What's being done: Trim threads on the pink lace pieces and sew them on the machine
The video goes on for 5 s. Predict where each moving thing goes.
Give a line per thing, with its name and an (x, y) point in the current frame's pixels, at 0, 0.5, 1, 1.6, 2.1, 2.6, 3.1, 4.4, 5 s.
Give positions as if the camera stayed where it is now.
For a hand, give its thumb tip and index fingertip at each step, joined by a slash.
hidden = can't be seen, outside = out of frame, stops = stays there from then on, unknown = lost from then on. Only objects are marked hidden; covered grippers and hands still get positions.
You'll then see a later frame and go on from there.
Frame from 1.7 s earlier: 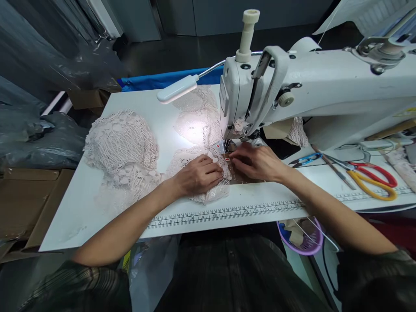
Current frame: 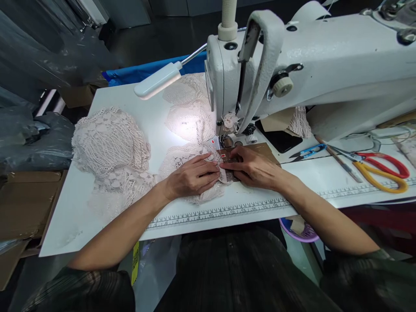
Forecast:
pink lace piece: (194, 173) (194, 173) (194, 174) (194, 175) (194, 174) (193, 167) (194, 166) (193, 165) (194, 160)
left hand: (217, 180)/(220, 179) (216, 179)/(220, 179) (218, 181)/(220, 172) (215, 169)/(217, 158) (217, 169)/(217, 158) (217, 164)/(221, 152) (215, 165)/(221, 151) (217, 163)/(221, 150) (217, 155)/(219, 143)
right hand: (234, 170)/(220, 168) (238, 164)/(221, 157) (233, 171)/(220, 170) (233, 172)/(219, 170) (233, 173)/(220, 170) (231, 167)/(221, 166) (232, 167)/(221, 164) (231, 166)/(220, 163) (232, 159)/(220, 153)

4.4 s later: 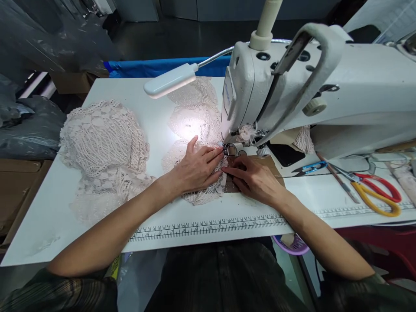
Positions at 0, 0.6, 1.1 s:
pink lace piece: (195, 171) (196, 166) (196, 162)
left hand: (221, 172)/(225, 158) (222, 163)/(223, 150) (221, 180)/(224, 176)
right hand: (234, 176)/(223, 171) (236, 168)/(224, 161) (246, 158)/(240, 158)

